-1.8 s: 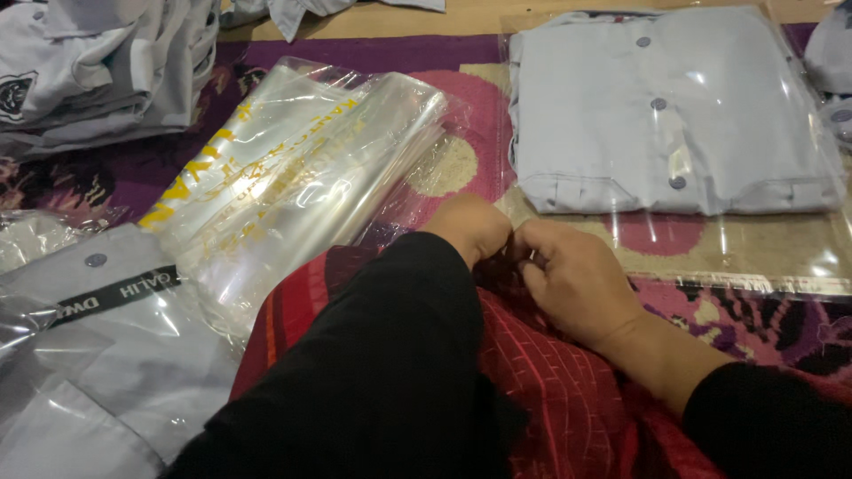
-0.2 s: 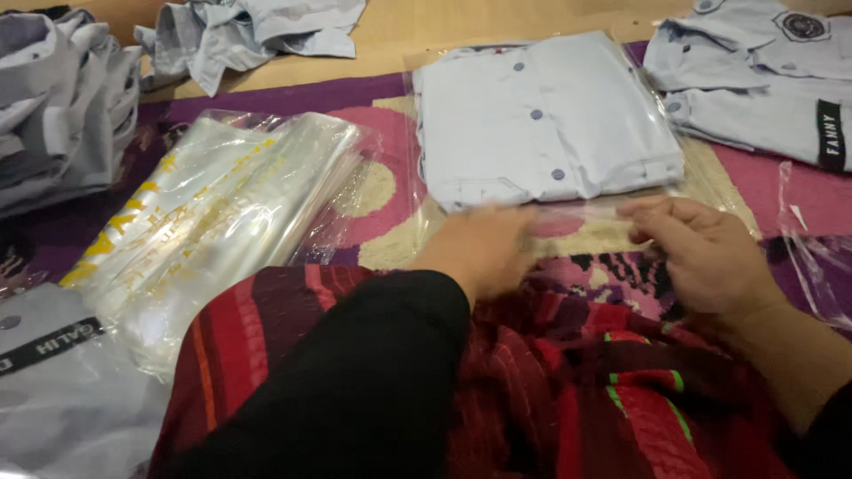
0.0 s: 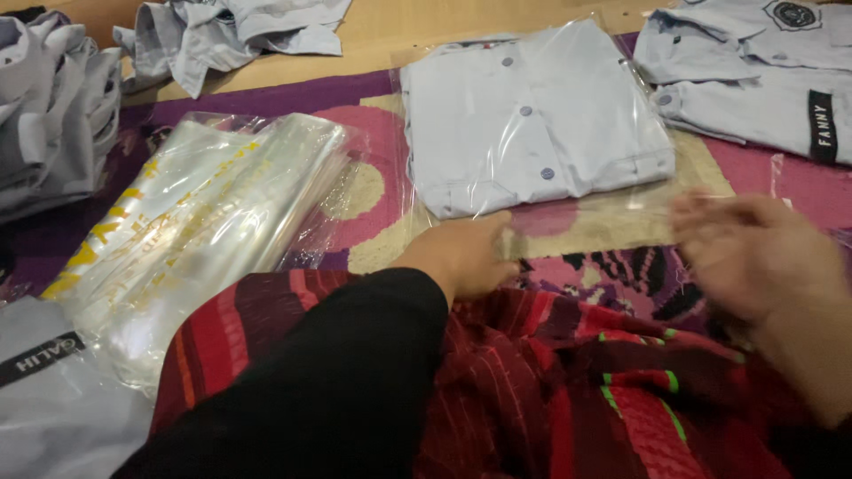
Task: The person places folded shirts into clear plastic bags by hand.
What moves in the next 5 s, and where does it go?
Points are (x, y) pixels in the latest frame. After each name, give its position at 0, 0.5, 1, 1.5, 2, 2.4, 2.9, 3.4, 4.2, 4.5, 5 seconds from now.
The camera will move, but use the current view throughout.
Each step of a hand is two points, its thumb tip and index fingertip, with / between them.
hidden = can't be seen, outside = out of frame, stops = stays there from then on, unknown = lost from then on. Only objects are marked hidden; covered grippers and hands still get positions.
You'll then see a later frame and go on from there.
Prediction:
thin clear adhesive backing strip: (639, 209) (784, 240) (793, 242) (819, 250) hidden hidden hidden hidden hidden hidden hidden
left hand: (515, 269)/(509, 212) (505, 281)/(498, 235) (586, 250)/(576, 230) (730, 282)/(741, 224) (681, 267)/(686, 247) (405, 224)/(442, 188) (431, 269)/(438, 209) (416, 239)/(414, 240) (401, 206)/(408, 225) (381, 194)/(391, 220) (383, 192)/(382, 218)
right hand: (723, 207)/(705, 201) (679, 325)/(668, 310) (849, 247)/(830, 260) outside outside/(832, 197) (792, 185)/(771, 189) (700, 213)/(684, 161) (694, 196)/(676, 186) (689, 170)/(684, 184) (689, 183)/(680, 195) (686, 172)/(694, 194)

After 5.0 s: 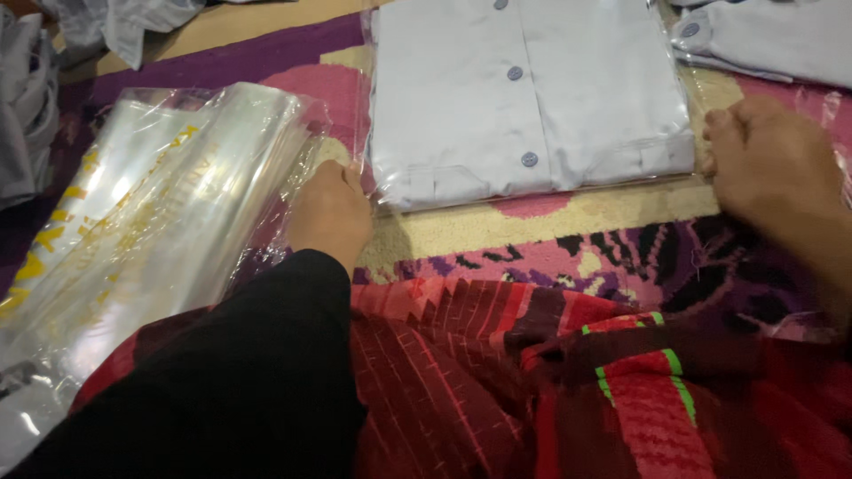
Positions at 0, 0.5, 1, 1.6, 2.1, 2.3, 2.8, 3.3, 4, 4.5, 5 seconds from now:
bagged light blue shirt with WINDI tag: (528, 90) (528, 84) (529, 81) (512, 86) (505, 84) outside (520, 130) (532, 131) (563, 139) (567, 153) (563, 153)
left hand: (352, 166)/(355, 195) (348, 167)/(342, 174) (484, 192)/(453, 131) (590, 223)/(586, 114) (575, 85)/(548, 88) outside (371, 216)/(385, 216) (397, 265)/(377, 255) (358, 247)/(370, 249) (398, 199)/(369, 213) (401, 211)/(379, 218)
right hand: (716, 115)/(724, 141) (707, 119)/(724, 143) (709, 112)/(728, 136) (695, 168)/(671, 152) (669, 168)/(620, 194) (655, 135)/(590, 181) (673, 200)/(722, 166) (773, 192)/(777, 185) (740, 193)/(766, 175) (777, 166)/(785, 179) outside/(831, 130)

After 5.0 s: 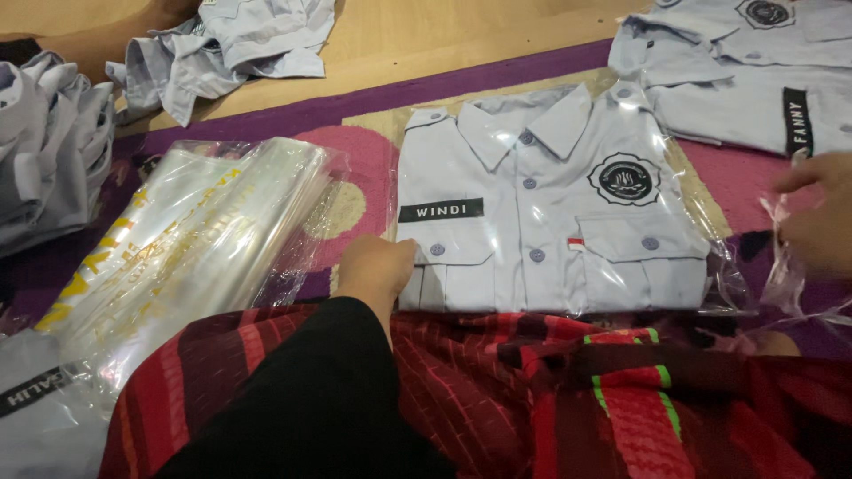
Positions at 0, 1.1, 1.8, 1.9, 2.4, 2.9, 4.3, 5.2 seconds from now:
bagged light blue shirt with WINDI tag: (546, 202) (548, 208) (543, 213) (544, 210) (536, 219) (293, 222) outside outside
left hand: (408, 248)/(387, 256) (396, 237)/(390, 247) (406, 227)/(388, 234) (414, 219)/(394, 236) (406, 226)/(416, 219) (92, 281)/(119, 273) outside outside
right hand: (787, 224)/(764, 187) (695, 247)/(719, 227) (676, 260)/(697, 255) (685, 252)/(700, 239) (687, 229)/(677, 224) (486, 191)/(472, 186) outside/(66, 459) outside/(82, 461)

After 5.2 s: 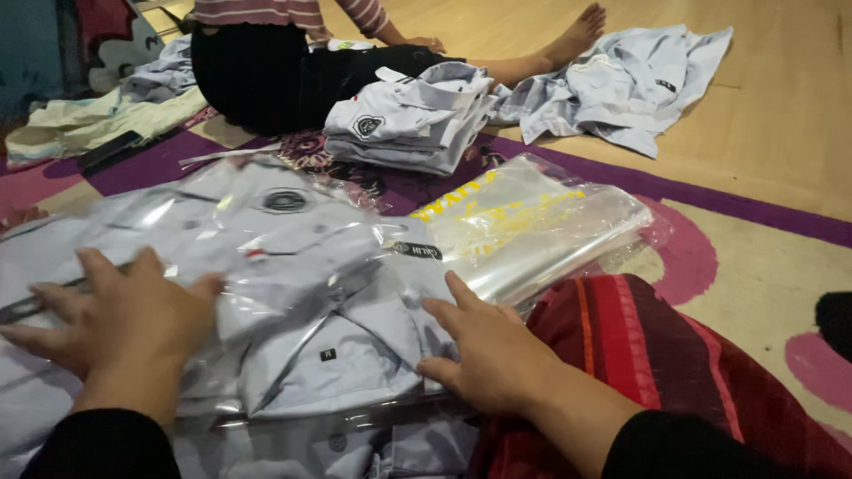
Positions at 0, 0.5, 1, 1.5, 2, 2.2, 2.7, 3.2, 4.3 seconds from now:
bagged light blue shirt with WINDI tag: (200, 259) (301, 237) (301, 237) (301, 237) (301, 237) (301, 237) hidden hidden hidden
empty clear plastic bag: hidden hidden hidden (534, 236) (570, 219) (629, 188) outside outside (849, 370)
left hand: (223, 275)/(149, 254) (398, 263)/(366, 227) (524, 297)/(520, 279) (514, 284)/(510, 294) (506, 172)/(503, 178) (651, 187)/(651, 186) outside/(793, 287) (832, 339)/(821, 334) (620, 309)/(605, 309)
right hand: (422, 371)/(424, 305) (450, 341)/(450, 299) (546, 285)/(552, 277) (540, 279)/(547, 270) (549, 257)/(557, 247) (664, 195)/(618, 196) outside outside outside

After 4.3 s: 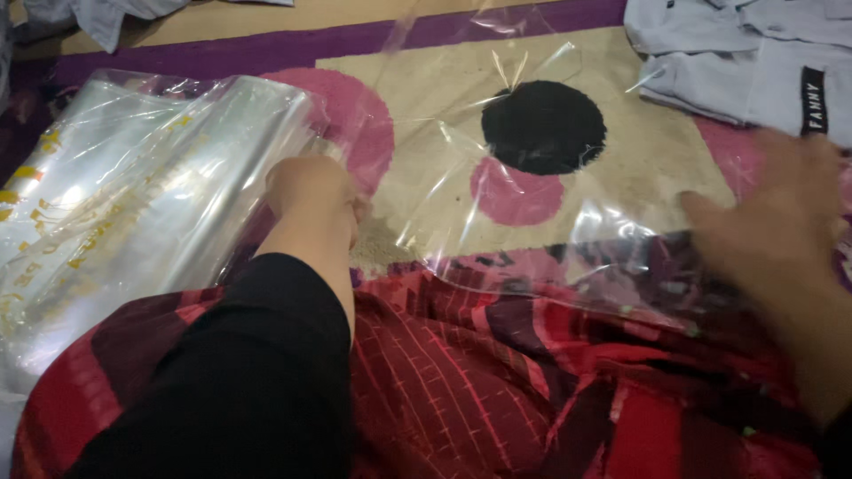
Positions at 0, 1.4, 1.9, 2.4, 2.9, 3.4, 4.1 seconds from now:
empty clear plastic bag: (526, 166) (461, 133) (501, 139) (488, 146) (456, 138) (472, 149) (490, 144)
left hand: (333, 223)/(323, 230) (310, 211)/(326, 221) (498, 206)/(510, 225) (412, 230)/(400, 233) (499, 254)/(492, 269) (412, 151)/(411, 115) (451, 198)/(439, 166)
right hand: (683, 199)/(757, 141) (503, 199)/(527, 156) (526, 164)/(541, 131) (513, 162)/(515, 166) (527, 124)/(526, 106) (525, 232)/(511, 177) (556, 221)/(555, 172)

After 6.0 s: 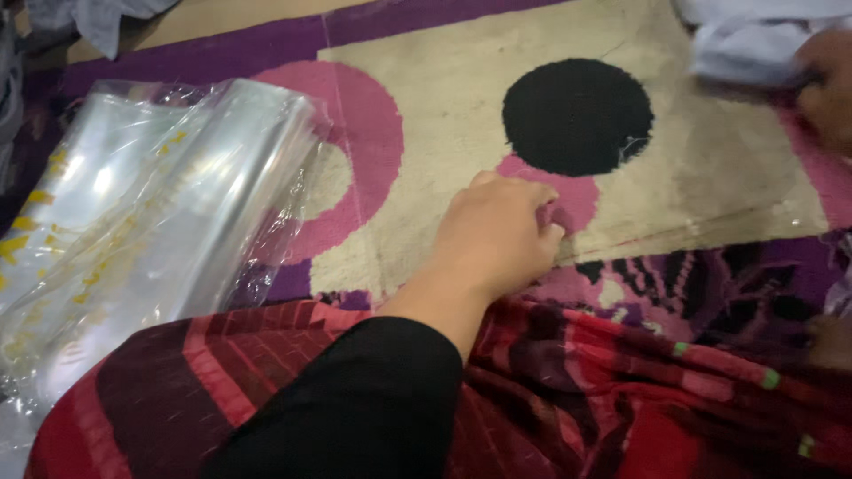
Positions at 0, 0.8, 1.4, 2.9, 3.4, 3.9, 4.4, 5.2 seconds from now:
empty clear plastic bag: (552, 146) (552, 146) (552, 146) (552, 146) (552, 146) (482, 113) (469, 116) (453, 99)
light blue shirt with FANNY tag: (765, 40) outside outside (661, 158) (731, 191) outside outside outside
left hand: (553, 227)/(553, 206) (793, 68)/(759, 98) (660, 87)/(658, 71) (577, 143)/(565, 126) (493, 46)/(500, 30) (550, 180)/(502, 136) (549, 216)/(513, 146) (485, 140)/(467, 115)
right hand: (817, 90)/(789, 75) (840, 109)/(814, 92) (696, 104)/(676, 124) (649, 187)/(636, 147) (719, 207)/(722, 200) outside outside (851, 184)/(838, 178)

